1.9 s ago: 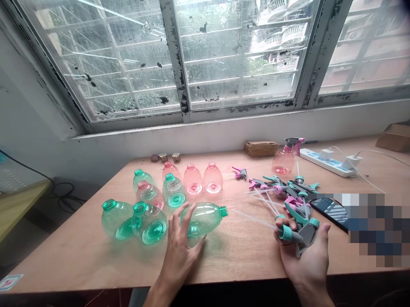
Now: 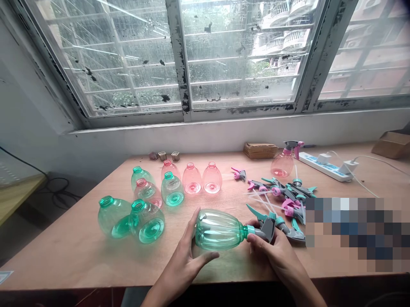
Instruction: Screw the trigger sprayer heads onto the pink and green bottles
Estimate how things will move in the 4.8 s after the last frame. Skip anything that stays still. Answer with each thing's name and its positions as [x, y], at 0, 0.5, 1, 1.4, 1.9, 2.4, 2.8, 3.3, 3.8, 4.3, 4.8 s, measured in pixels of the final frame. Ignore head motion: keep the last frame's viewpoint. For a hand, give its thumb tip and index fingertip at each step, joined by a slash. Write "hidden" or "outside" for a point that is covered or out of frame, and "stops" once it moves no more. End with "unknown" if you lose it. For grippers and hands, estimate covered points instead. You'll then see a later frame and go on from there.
green plastic bottle: [220, 230] [219, 231] [220, 233] [220, 233] [222, 233] [221, 237] [228, 237] [223, 239] stops
teal and grey trigger sprayer head: [266, 228] [268, 229] [268, 229] [270, 229] [272, 230] [273, 233] [280, 231] [275, 235] [276, 233] [278, 235] [279, 235]
left hand: [215, 250]/[200, 209] [217, 250]/[200, 209] [216, 252]/[200, 210] [215, 251]/[199, 213] [218, 254]/[201, 209] [221, 264]/[205, 214] [213, 255]/[204, 214] [221, 266]/[203, 212] stops
right hand: [247, 233]/[249, 225] [249, 234]/[251, 225] [249, 236]/[250, 226] [249, 236]/[247, 225] [247, 235]/[247, 228] [249, 238]/[250, 233] [254, 234]/[254, 232] [250, 241]/[248, 234] [251, 239]/[251, 236] stops

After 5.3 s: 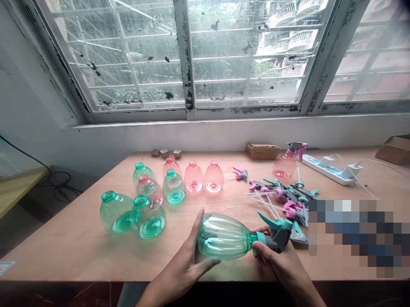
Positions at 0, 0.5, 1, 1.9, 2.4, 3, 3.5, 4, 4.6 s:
left hand: [217, 259]/[200, 210] [217, 258]/[201, 210] [218, 258]/[202, 210] [218, 262]/[201, 212] [220, 262]/[200, 211] [217, 261]/[202, 213] [219, 271]/[201, 215] stops

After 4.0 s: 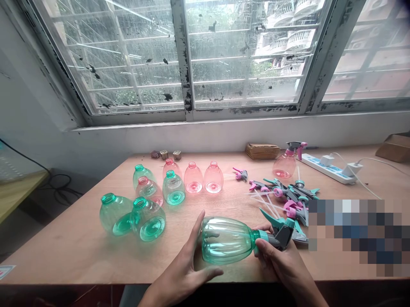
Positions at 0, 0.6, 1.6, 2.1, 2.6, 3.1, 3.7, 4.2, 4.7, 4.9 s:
left hand: [219, 272]/[201, 213] [220, 271]/[202, 213] [216, 261]/[203, 213] [218, 262]/[203, 211] [218, 260]/[203, 212] [218, 262]/[203, 214] [219, 265]/[201, 212] [217, 259]/[203, 214] stops

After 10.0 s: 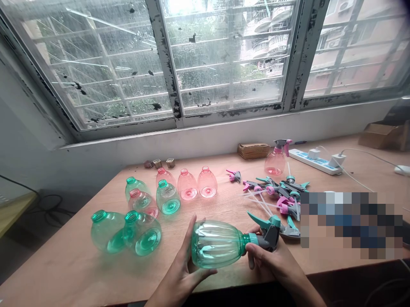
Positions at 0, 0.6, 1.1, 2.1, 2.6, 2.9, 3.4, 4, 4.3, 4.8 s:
left hand: [215, 267]/[194, 216] [214, 264]/[195, 217] [213, 264]/[197, 219] [209, 262]/[198, 220] [212, 266]/[194, 218] [211, 263]/[199, 221] [209, 261]/[198, 221] [210, 253]/[193, 215] [210, 256]/[194, 216] [213, 258]/[196, 215]
right hand: [245, 242]/[249, 239] [247, 240]/[249, 237] [246, 241]/[248, 238] [245, 243]/[247, 240] [247, 240]/[248, 239] [246, 241]/[248, 239] [243, 247]/[245, 239] [251, 234]/[244, 233] [253, 228]/[244, 234] [248, 231]/[247, 252]

